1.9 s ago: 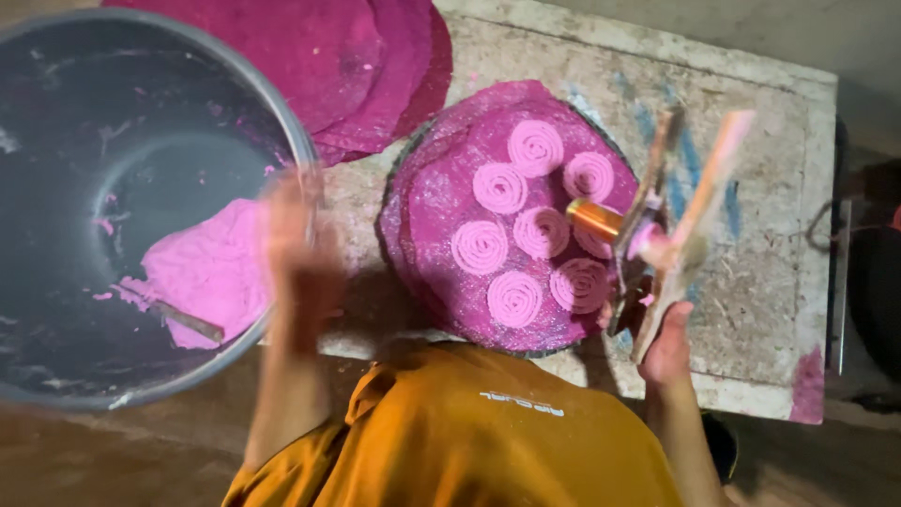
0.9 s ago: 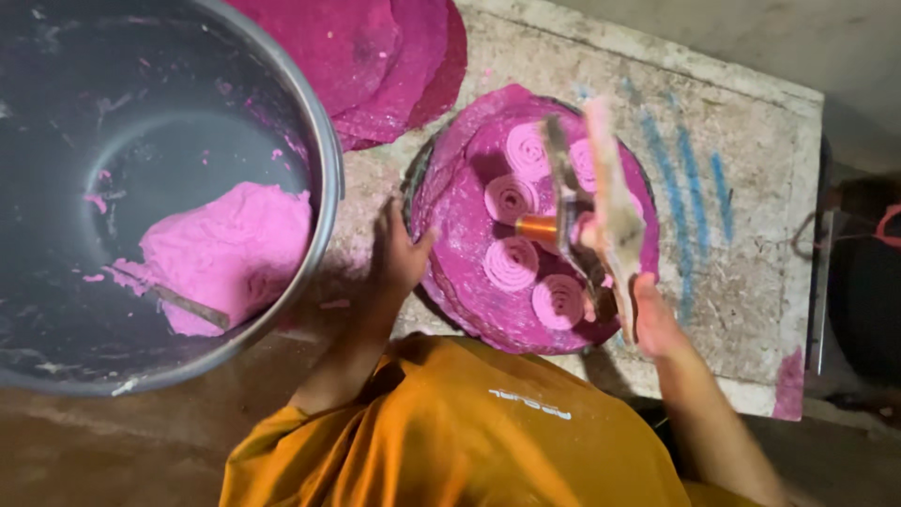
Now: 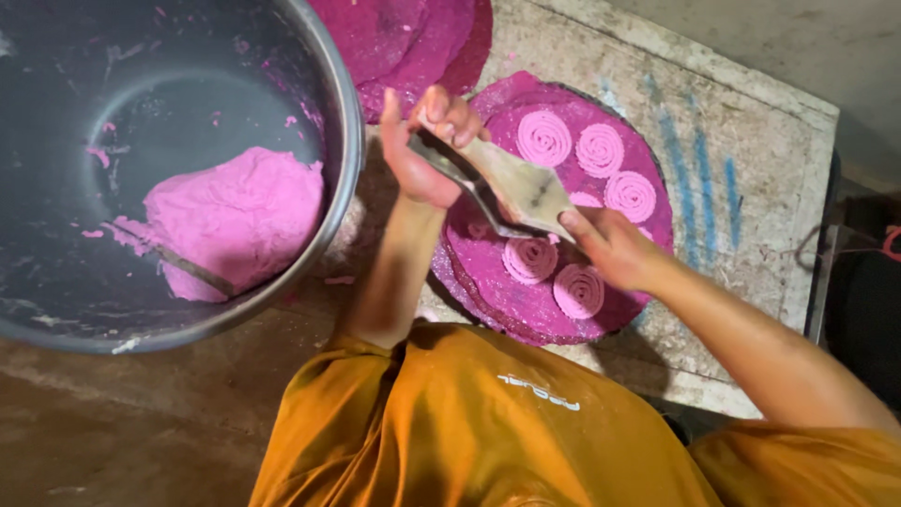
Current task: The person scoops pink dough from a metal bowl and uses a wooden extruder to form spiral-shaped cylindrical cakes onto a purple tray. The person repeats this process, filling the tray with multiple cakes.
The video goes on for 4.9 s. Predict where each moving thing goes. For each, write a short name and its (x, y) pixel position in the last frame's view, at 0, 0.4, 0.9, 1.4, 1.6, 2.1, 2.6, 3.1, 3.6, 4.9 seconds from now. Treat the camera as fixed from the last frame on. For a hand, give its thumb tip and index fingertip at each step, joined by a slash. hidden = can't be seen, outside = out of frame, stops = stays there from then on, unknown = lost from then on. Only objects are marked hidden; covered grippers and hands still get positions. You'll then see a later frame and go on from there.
wooden dough extruder: (514, 193) (526, 188) (529, 183) (537, 175) (537, 173) (656, 148) (723, 205) (695, 228) (662, 232) (680, 298)
left hand: (388, 97)/(431, 126) (395, 86)/(442, 116) (397, 71)/(442, 104) (413, 65)/(453, 95) (402, 66)/(457, 86) (546, 172)/(550, 169) (495, 148)/(498, 135) (423, 216)/(428, 205) (448, 259)/(445, 253) (425, 262)/(438, 244)
right hand: (566, 217)/(568, 241) (582, 209)/(577, 228) (580, 208)/(575, 236) (583, 196)/(574, 213) (581, 204)/(563, 206) (684, 189)/(652, 208) (728, 260)/(655, 245) (696, 288)/(638, 260) (670, 287)/(614, 269) (656, 330)/(674, 347)

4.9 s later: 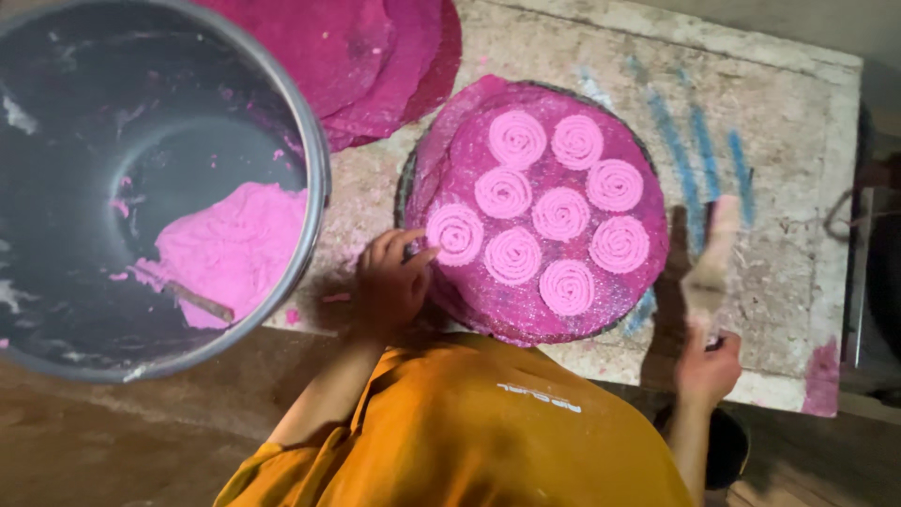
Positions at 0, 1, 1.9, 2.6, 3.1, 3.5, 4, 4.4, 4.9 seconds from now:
wooden dough extruder: (707, 282) (689, 293) stops
purple mat with spiral cakes: (546, 214) (560, 209) (534, 197) (715, 118) (735, 127) stops
round tray lined with purple mats: (532, 211) (532, 211) (532, 211) (532, 211) (540, 206) (581, 79) (528, 178) (513, 207) (498, 210)
knife: hidden hidden hidden hidden hidden (642, 241) (682, 260) (709, 272) (420, 258)
left hand: (423, 268)/(434, 249) (449, 174)/(447, 156) (472, 136)/(466, 133) (675, 41)/(679, 24) (409, 232)/(390, 224) (385, 156)/(376, 107) (410, 245)/(399, 209) (412, 248)/(396, 215) (401, 328)/(429, 305)
right hand: (690, 319)/(714, 335) (658, 263)/(660, 264) (691, 217)/(692, 208) (881, 180)/outside (605, 273)/(625, 238) (781, 143)/(761, 96) (615, 181)/(610, 182) (734, 241)/(727, 232) (434, 312)/(394, 307)

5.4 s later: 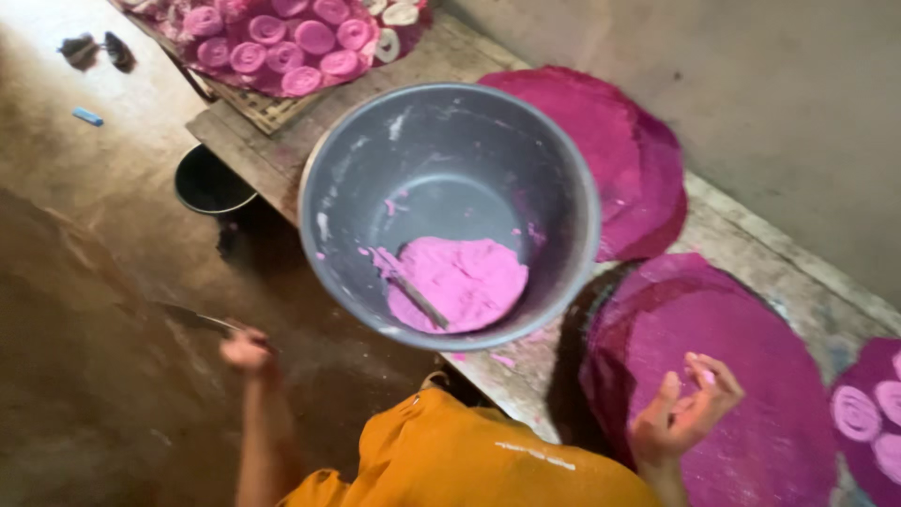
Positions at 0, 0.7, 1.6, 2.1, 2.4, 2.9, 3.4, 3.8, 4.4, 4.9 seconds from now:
wooden dough extruder: outside outside outside outside (802, 473) (543, 394) (457, 394) (547, 352) (514, 302) (336, 217)
left hand: (259, 378)/(249, 374) (316, 290)/(316, 279) (667, 352)/(666, 319) (724, 441)/(780, 375) (899, 392)/(858, 365) (512, 413)/(556, 410) (452, 335)/(455, 328) (491, 344)/(516, 359) (478, 334)/(497, 310) (359, 241)/(348, 211)
right hand: (672, 373)/(691, 359) (746, 449)/(789, 443) outside outside outside (628, 480)/(665, 422) (535, 479)/(536, 476) (720, 438)/(738, 423) (716, 373)/(721, 367) (489, 298)/(486, 279)

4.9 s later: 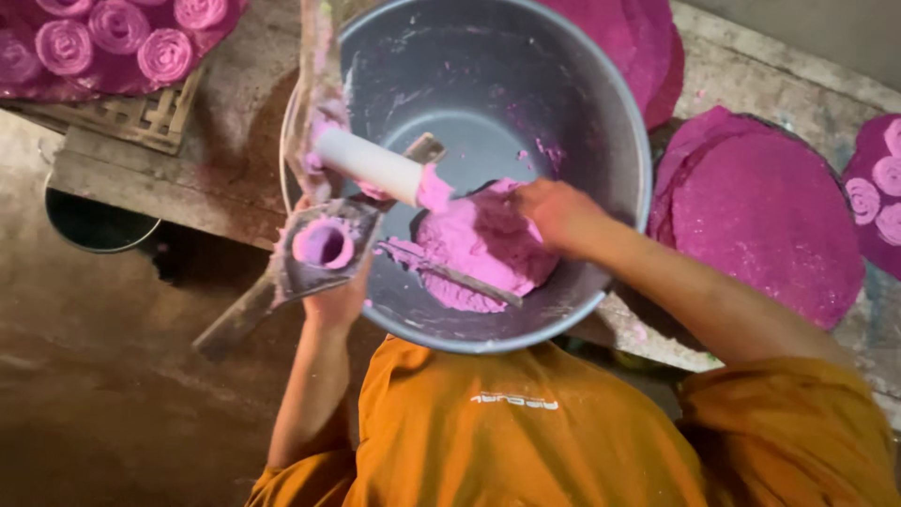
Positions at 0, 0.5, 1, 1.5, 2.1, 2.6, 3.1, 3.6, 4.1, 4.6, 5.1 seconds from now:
wooden dough extruder: (327, 225) (336, 228) (343, 221) (340, 219) (354, 223) (361, 208) (431, 235) (413, 232) (419, 212) (425, 205) (420, 185)
thin dough scooping stick: (462, 280) (462, 280) (462, 280) hidden hidden (525, 295) (494, 253) (504, 267) (524, 257) (522, 253) (502, 212)
left hand: (370, 242)/(341, 213) (372, 232)/(333, 187) (369, 230)/(340, 191) (374, 217)/(329, 174) (388, 226)/(348, 196) (394, 215)/(372, 184) (413, 240)/(415, 181) (441, 257)/(458, 234) (444, 242)/(435, 173) (451, 238)/(440, 154) (443, 216)/(416, 122)
right hand: (523, 233)/(510, 213) (459, 286)/(417, 268) (443, 209)/(456, 143) (448, 291)/(450, 269) (452, 250)/(444, 248) (536, 307)/(505, 303) (546, 257)/(528, 230) (455, 283)/(447, 256) (475, 271)/(471, 252) (477, 261)/(476, 244) (525, 253)/(508, 225)

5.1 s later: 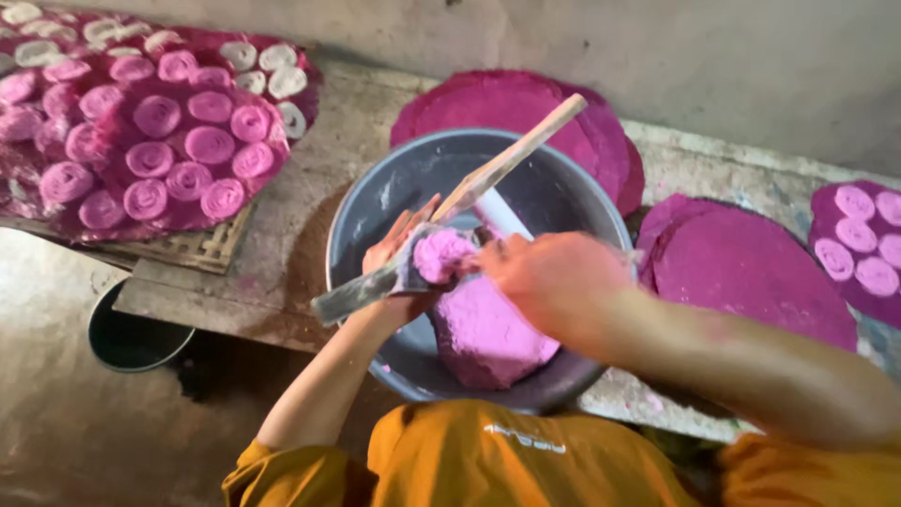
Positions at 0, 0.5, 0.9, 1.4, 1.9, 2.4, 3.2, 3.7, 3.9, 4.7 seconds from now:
wooden dough extruder: (439, 246) (410, 254) (410, 257) (374, 223) (350, 205) (704, 317) outside outside outside (895, 303)
thin dough scooping stick: (507, 259) (497, 267) (475, 280) (446, 295) (482, 311) (518, 309) (571, 306) stops
left hand: (459, 269)/(434, 200) (421, 274)/(391, 204) (421, 266)/(397, 218) (394, 218)/(368, 198) (350, 209)/(328, 167) (657, 353)/(660, 363) outside (853, 235)/(898, 200) (829, 240)/(865, 218) (792, 209)/(819, 215)
right hand: (529, 287)/(513, 266) (568, 293)/(521, 264) (492, 309)/(473, 282) (474, 321)/(459, 289) (515, 334)/(492, 302) (704, 292)/(712, 247) outside outside outside outside

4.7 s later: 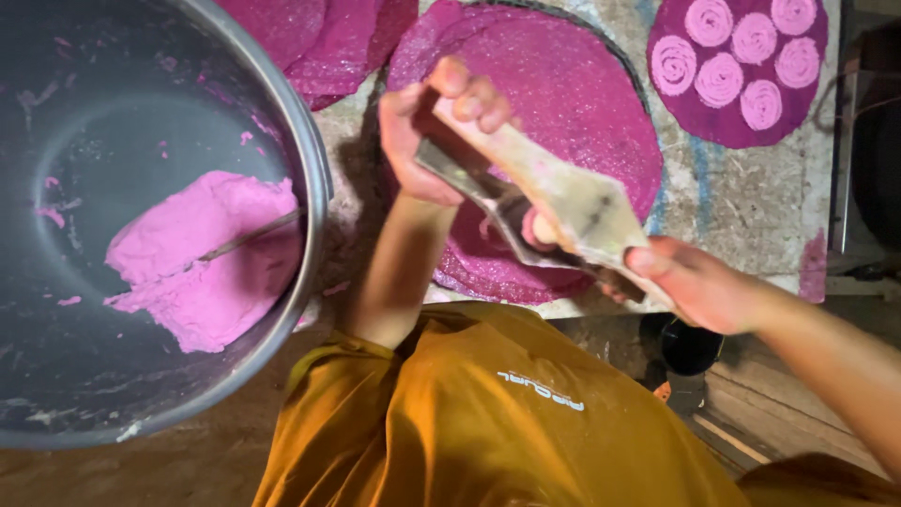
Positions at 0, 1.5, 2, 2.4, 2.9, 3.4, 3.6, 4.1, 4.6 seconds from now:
wooden dough extruder: (560, 211) (572, 166) (644, 188) (656, 249) (727, 225) (776, 259) (794, 263) (800, 258) (797, 255)
pink dough spiral: hidden (506, 223) (506, 223) (508, 207) (514, 219) (512, 211) (508, 211) (516, 212) (466, 191)
left hand: (410, 88)/(442, 97) outside/(466, 12) (510, 5)/(572, 27) (521, 247)/(547, 203) (535, 278)/(545, 271) (548, 153)/(550, 150) (508, 162)/(505, 152) (481, 205)/(492, 184) (463, 211)/(452, 180)
right hand: (636, 254)/(602, 279) (635, 212)/(608, 250) (714, 233)/(665, 271) (763, 318)/(665, 296) (808, 303)/(687, 251) (816, 339)/(704, 287) (826, 344)/(723, 293) (828, 336)/(719, 283) (822, 335)/(716, 278)

